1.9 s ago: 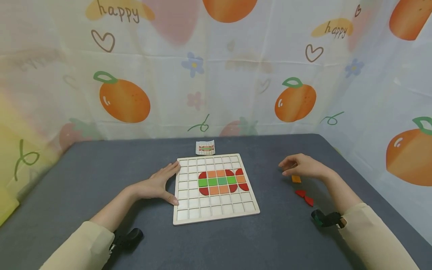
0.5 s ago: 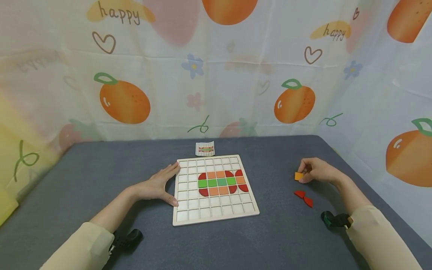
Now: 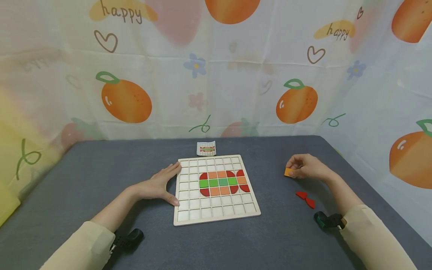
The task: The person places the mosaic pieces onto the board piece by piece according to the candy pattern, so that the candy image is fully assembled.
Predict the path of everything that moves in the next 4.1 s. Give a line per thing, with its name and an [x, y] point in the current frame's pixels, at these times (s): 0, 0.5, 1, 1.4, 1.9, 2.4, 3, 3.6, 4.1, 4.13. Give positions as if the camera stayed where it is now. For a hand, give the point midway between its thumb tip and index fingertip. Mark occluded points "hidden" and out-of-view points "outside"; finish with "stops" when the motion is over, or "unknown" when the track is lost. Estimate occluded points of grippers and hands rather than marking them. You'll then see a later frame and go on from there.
orange square mosaic tile: [288, 172] [263, 170] [234, 175] [210, 179] [195, 183] stops
right hand: [283, 171] [257, 169] [229, 173] [206, 176] [191, 180] [190, 182] [190, 183] [203, 173] [230, 163] [233, 163]

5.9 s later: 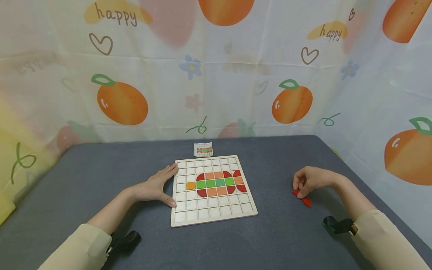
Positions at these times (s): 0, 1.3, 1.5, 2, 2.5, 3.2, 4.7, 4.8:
red quarter-circle mosaic tile: [297, 193] [261, 169] [252, 170] [224, 170] [197, 168] [190, 177] stops
right hand: [293, 193] [255, 171] [245, 172] [218, 170] [193, 167] [187, 176] [229, 162] [234, 163]

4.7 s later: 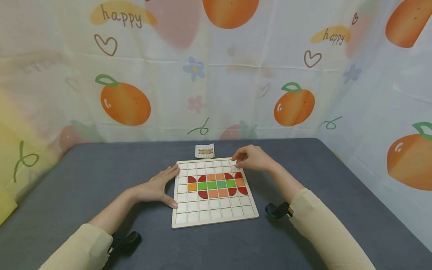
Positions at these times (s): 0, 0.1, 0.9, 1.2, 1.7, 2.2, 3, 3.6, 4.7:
red quarter-circle mosaic tile: [307, 204] [307, 204] [307, 204] [309, 206] [303, 199] [292, 193] [266, 183] [238, 177] [192, 192]
right hand: [230, 163] [235, 164] [283, 187] [297, 198] [298, 200] [285, 194] [257, 182] [233, 176] [190, 188]

